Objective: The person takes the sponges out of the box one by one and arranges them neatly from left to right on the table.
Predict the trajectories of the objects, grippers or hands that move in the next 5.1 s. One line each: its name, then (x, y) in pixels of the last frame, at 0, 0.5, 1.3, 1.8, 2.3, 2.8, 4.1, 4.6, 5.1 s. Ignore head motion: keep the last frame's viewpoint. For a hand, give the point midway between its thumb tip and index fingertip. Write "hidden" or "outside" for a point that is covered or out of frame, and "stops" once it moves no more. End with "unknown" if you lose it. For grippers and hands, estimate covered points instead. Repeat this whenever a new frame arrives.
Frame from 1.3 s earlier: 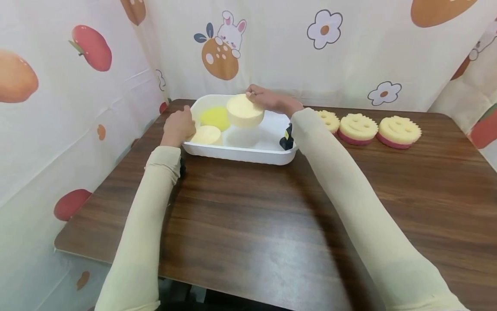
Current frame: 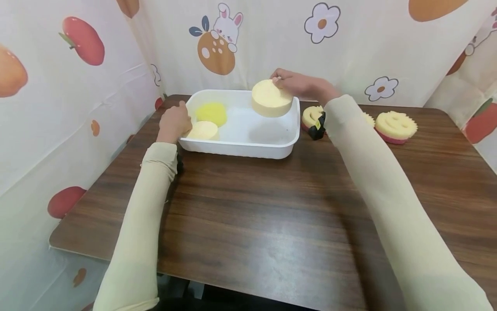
plain cream round sponge: (272, 98) (286, 100) (307, 107) (318, 113) (321, 118) (322, 125) (319, 137) (319, 137) (317, 141)
right hand: (272, 80) (286, 83) (308, 89) (319, 95) (324, 101) (324, 109) (323, 118) (322, 120) (321, 126)

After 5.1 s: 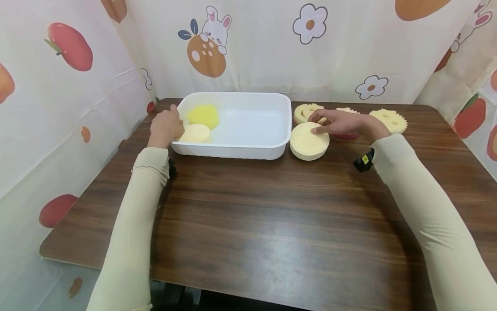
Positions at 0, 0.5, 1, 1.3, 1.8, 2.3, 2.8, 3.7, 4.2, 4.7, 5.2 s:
right hand: (312, 126) (313, 131) (314, 133) (315, 132) (314, 125) (313, 110) (310, 97) (304, 90) (298, 89) (293, 87) (285, 84)

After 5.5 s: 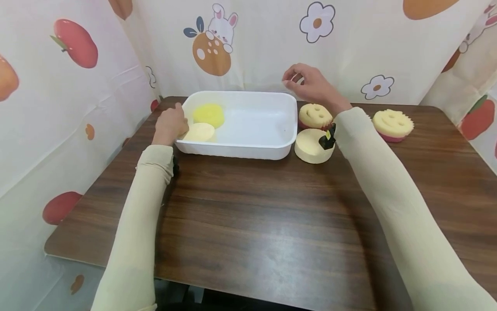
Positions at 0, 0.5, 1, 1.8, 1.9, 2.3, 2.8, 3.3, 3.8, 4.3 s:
right hand: (285, 80) (274, 76) (264, 74) (253, 71) (252, 71) (247, 72) (241, 75) (237, 81) (232, 86) (227, 88)

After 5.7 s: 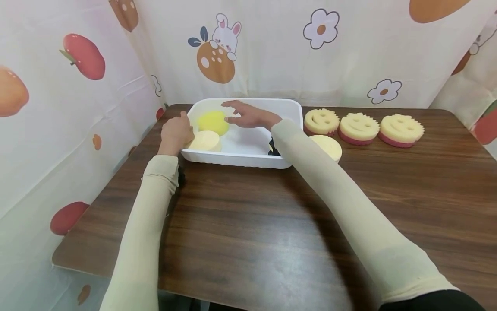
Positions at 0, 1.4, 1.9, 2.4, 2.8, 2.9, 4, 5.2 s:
right hand: (222, 112) (223, 123) (225, 123) (226, 123) (225, 122) (225, 122) (217, 118) (215, 111)

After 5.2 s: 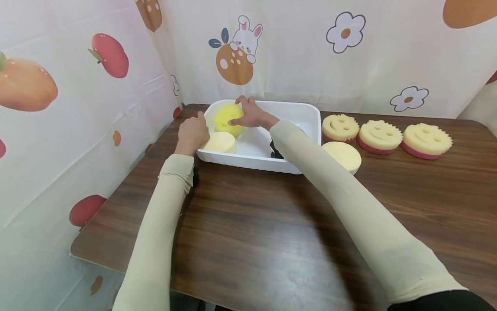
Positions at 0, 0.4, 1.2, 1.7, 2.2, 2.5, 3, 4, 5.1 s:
bright yellow smiley sponge: (229, 120) (232, 117) (240, 96) (238, 92) (242, 87) (249, 84) (261, 83) (290, 97) (329, 110)
right hand: (232, 112) (235, 106) (245, 85) (244, 81) (250, 75) (259, 73) (275, 70) (305, 82) (346, 97)

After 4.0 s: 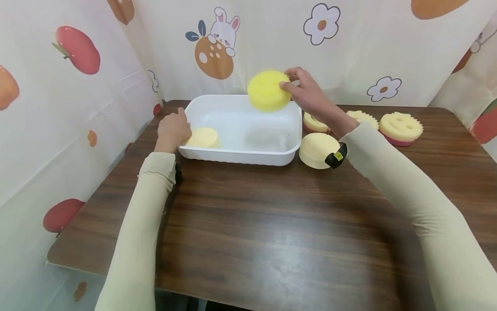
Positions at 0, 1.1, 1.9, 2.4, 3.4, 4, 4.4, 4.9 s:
bright yellow smiley sponge: (269, 91) (307, 103) (334, 115) (345, 123) (364, 137) (366, 144) (364, 148) (364, 150)
right hand: (283, 75) (324, 90) (351, 100) (362, 107) (377, 121) (383, 127) (381, 133) (381, 136)

